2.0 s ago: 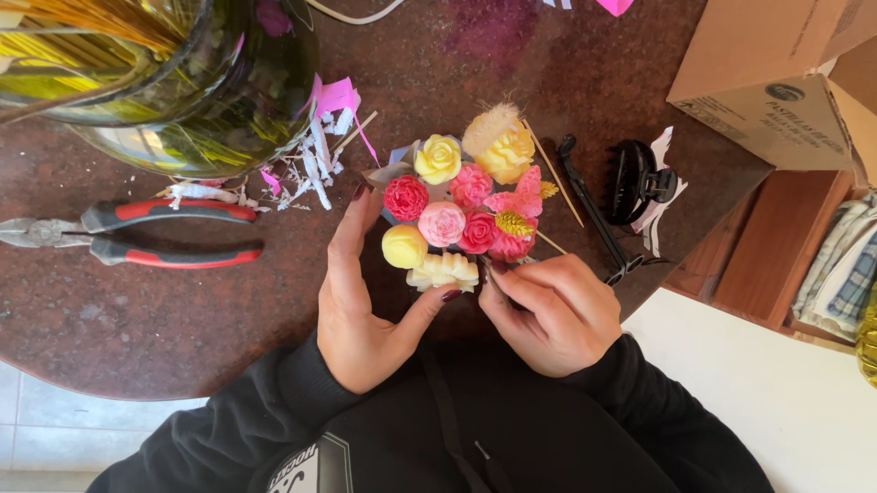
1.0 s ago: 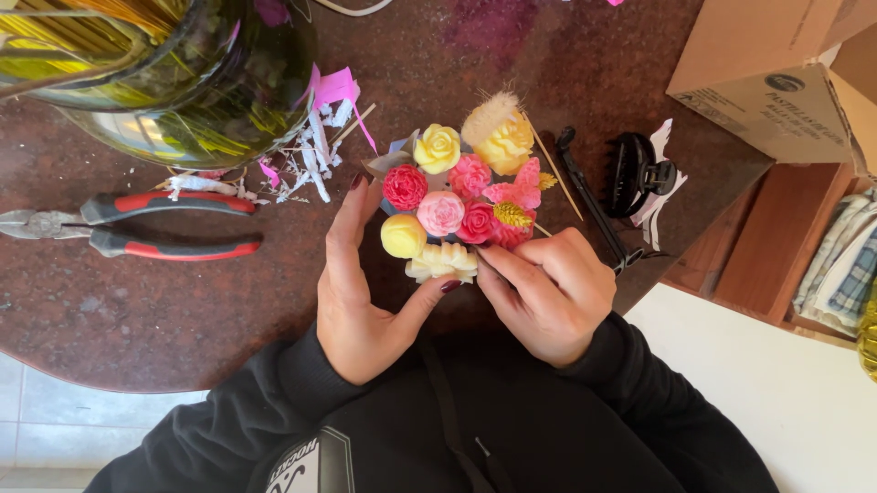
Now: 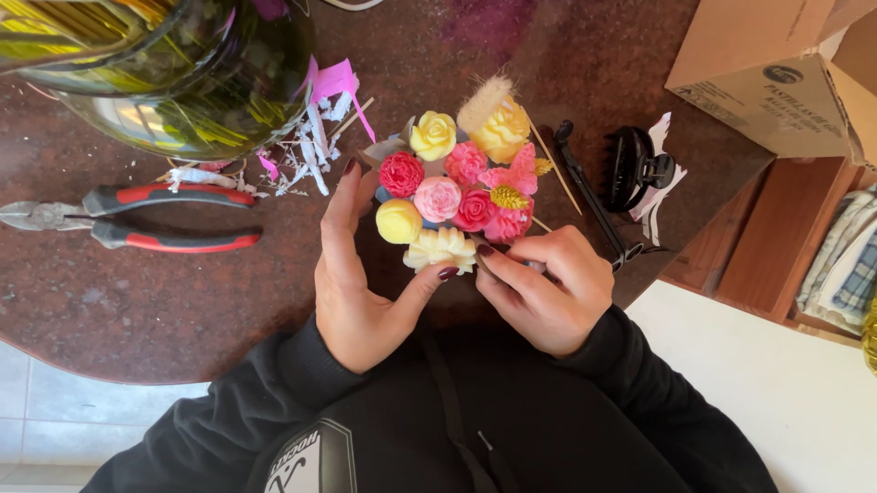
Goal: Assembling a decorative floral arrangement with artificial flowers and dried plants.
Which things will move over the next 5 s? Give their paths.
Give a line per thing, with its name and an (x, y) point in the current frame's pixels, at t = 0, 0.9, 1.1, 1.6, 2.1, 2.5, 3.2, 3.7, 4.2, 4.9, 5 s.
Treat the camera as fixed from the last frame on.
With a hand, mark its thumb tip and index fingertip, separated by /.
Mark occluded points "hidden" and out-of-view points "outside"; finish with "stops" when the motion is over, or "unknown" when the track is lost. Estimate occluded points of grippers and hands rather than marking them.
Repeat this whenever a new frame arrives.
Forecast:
pink and yellow artificial flower arrangement: (456, 185) (467, 189) (468, 191) (464, 193) (468, 203) (458, 167) (463, 234) (490, 297) stops
grey dried leaf: (481, 246) (485, 249) (491, 251) (487, 244) (495, 263) (482, 229) (381, 166) hidden hidden hidden hidden
left hand: (446, 264)/(350, 167) (448, 258)/(355, 165) (447, 258)/(355, 167) (451, 260)/(352, 169) (444, 271)/(352, 182) (361, 279)/(352, 190) (356, 238)/(303, 158) (234, 349)/(202, 344) (139, 371)/(161, 366) (131, 383)/(153, 359) (50, 458)/(77, 436)
right hand: (481, 258)/(487, 255) (494, 255)/(507, 255) (494, 255)/(512, 245) (493, 250)/(500, 258) (615, 247)/(573, 191) (614, 213)/(563, 127) (666, 227)/(600, 145) (732, 279)/(662, 175) (684, 278)/(668, 199) (573, 256)/(590, 240) (578, 253)/(593, 239)

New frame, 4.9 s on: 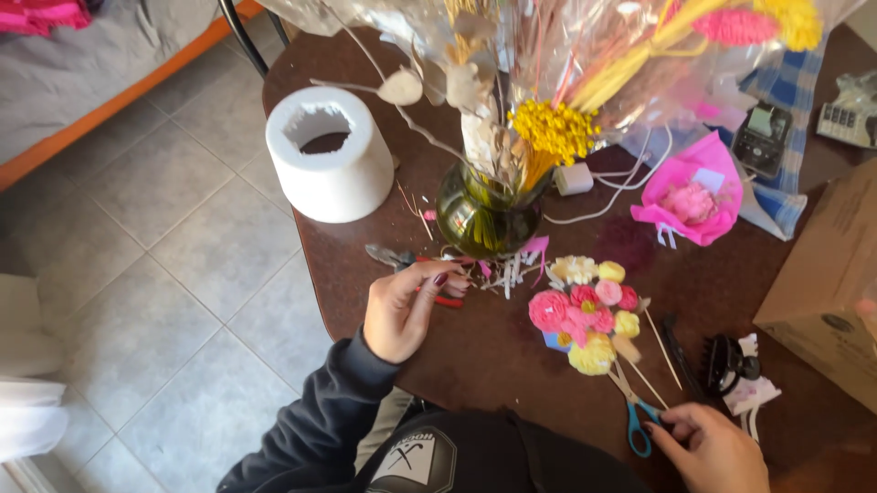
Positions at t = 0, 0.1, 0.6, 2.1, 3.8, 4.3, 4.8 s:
blue-handled scissors: (633, 403) (633, 403) (646, 417) (691, 432) (771, 430) (741, 381) (789, 335)
left hand: (437, 274)/(453, 266) (435, 260)/(452, 253) (472, 231)/(516, 208) (620, 110)/(611, 88) unknown
right hand: (651, 427)/(668, 418) (657, 433)/(672, 425) (658, 447)/(674, 448) (684, 453)/(696, 451) (737, 444)/(755, 442) (740, 415)/(757, 406) (817, 375)/(840, 354)

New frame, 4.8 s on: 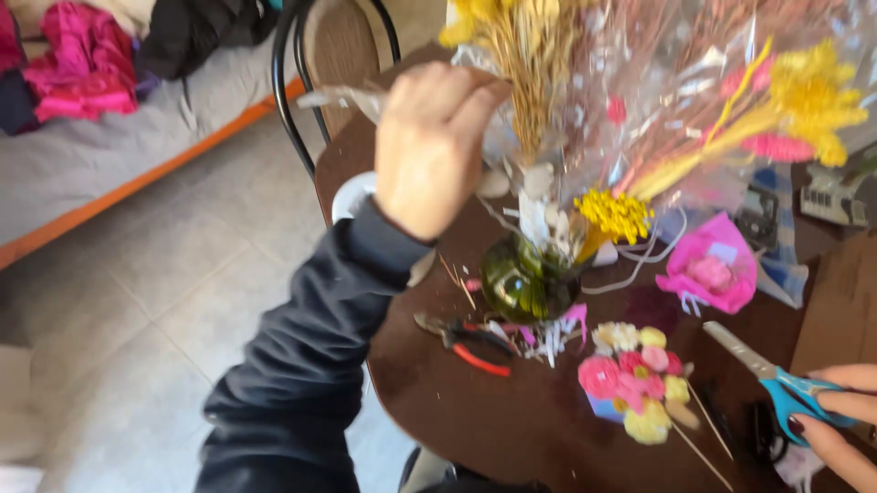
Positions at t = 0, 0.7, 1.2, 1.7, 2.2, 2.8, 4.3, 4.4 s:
blue-handled scissors: (778, 382) (687, 102) (663, 113) (684, 120) (679, 110) (689, 97) (614, 109) (614, 117)
dried tan and red flower: hidden outside outside outside (510, 19) (481, 34) (522, 35) (523, 32)
left hand: (479, 118)/(501, 87) (546, 71)/(536, 66) (563, 69)/(544, 68) (582, 56)/(556, 58) (535, 84)/(521, 87) (521, 80)/(507, 83) (551, 83)/(546, 62) (552, 82)/(546, 61)
right hand: (800, 421)/(818, 402) (731, 147)/(796, 113) (720, 132)/(748, 124) (732, 135)/(760, 141) (716, 151)/(760, 136) (731, 145)/(769, 132) (686, 141)/(704, 137) (679, 135)/(698, 133)

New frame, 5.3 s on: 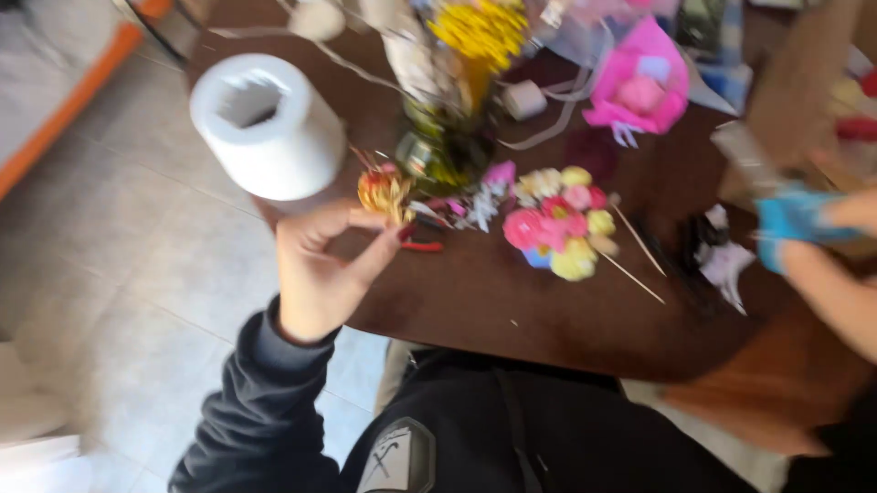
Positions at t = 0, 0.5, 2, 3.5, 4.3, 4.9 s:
pink and yellow artificial flower arrangement: (559, 222) (559, 222) (559, 222) (559, 222) (559, 222) (532, 242)
blue-handled scissors: (778, 205) (608, 280) stops
dried tan and red flower: (384, 190) (455, 259) (506, 315) (492, 347) (455, 299) (480, 312)
thin wooden skewer: (633, 278) (633, 278) (633, 278) (633, 278) (601, 251) (590, 272)
left hand: (394, 231)/(387, 225) (447, 303)/(448, 293) (479, 352)/(476, 338) (482, 354)/(486, 352) (458, 307)/(463, 300) (491, 334)/(499, 321)
right hand: (780, 240)/(800, 230) (625, 293)/(630, 291) (492, 342)/(493, 339) (560, 354)/(558, 346) (633, 297)/(637, 298) (589, 287)/(584, 279)

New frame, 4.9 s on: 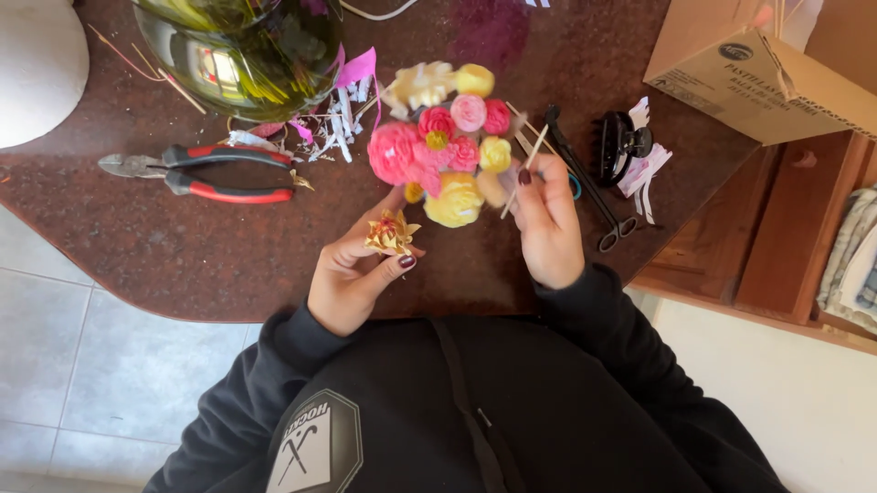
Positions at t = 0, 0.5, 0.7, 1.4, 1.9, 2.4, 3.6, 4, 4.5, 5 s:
dried tan and red flower: (391, 234) (367, 231) (366, 228) (378, 279) (467, 247) (460, 250) (453, 249) (454, 250) (456, 250) (464, 244)
thin wooden skewer: (523, 171) (566, 189) (583, 184) (603, 201) (545, 161) (510, 137) (490, 154) (488, 175) (496, 254) (483, 235)
grey dried leaf: hidden (512, 101) (515, 126) (521, 133) stops
left hand: (409, 260)/(416, 242) (393, 258)/(400, 242) (396, 258)/(402, 244) (389, 239)/(384, 227) (432, 212)/(430, 212) (427, 202)/(427, 204) (424, 202)/(424, 202) (426, 205)/(422, 204) (430, 202)/(428, 207) (429, 209)/(429, 211)
right hand: (524, 178)/(517, 167) (564, 195)/(555, 187) (582, 196)/(577, 184) (628, 214)/(617, 189) (566, 152)/(561, 156) (507, 146)/(501, 129) (475, 154)/(488, 144) (493, 173)/(479, 143) (523, 266)/(521, 256) (449, 268)/(482, 210)

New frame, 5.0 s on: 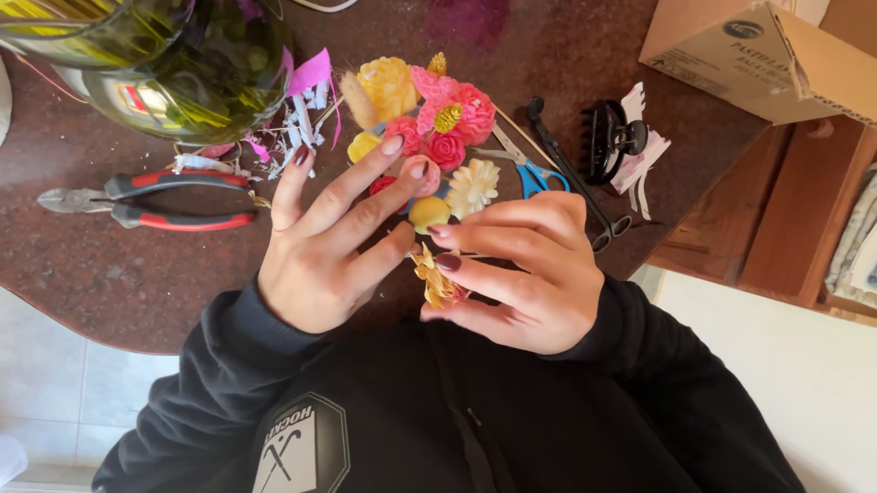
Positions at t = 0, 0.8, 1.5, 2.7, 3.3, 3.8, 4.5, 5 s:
dried tan and red flower: (438, 279) (462, 195) (450, 179) (442, 189) (438, 185) (447, 187) (442, 188) (459, 174)
left hand: (398, 235)/(398, 238) (398, 241)/(412, 228) (390, 234)/(415, 222) (393, 235)/(418, 220) (394, 236)/(413, 225) (403, 251)/(388, 206) (417, 239)/(315, 113) (418, 267)/(308, 114)
right hand: (421, 311)/(449, 263) (450, 210)/(480, 178) (447, 202)/(464, 168) (455, 214)/(451, 198) (453, 196)/(449, 198) (510, 223)/(534, 176) (476, 220)/(505, 162) (501, 230)/(532, 151)

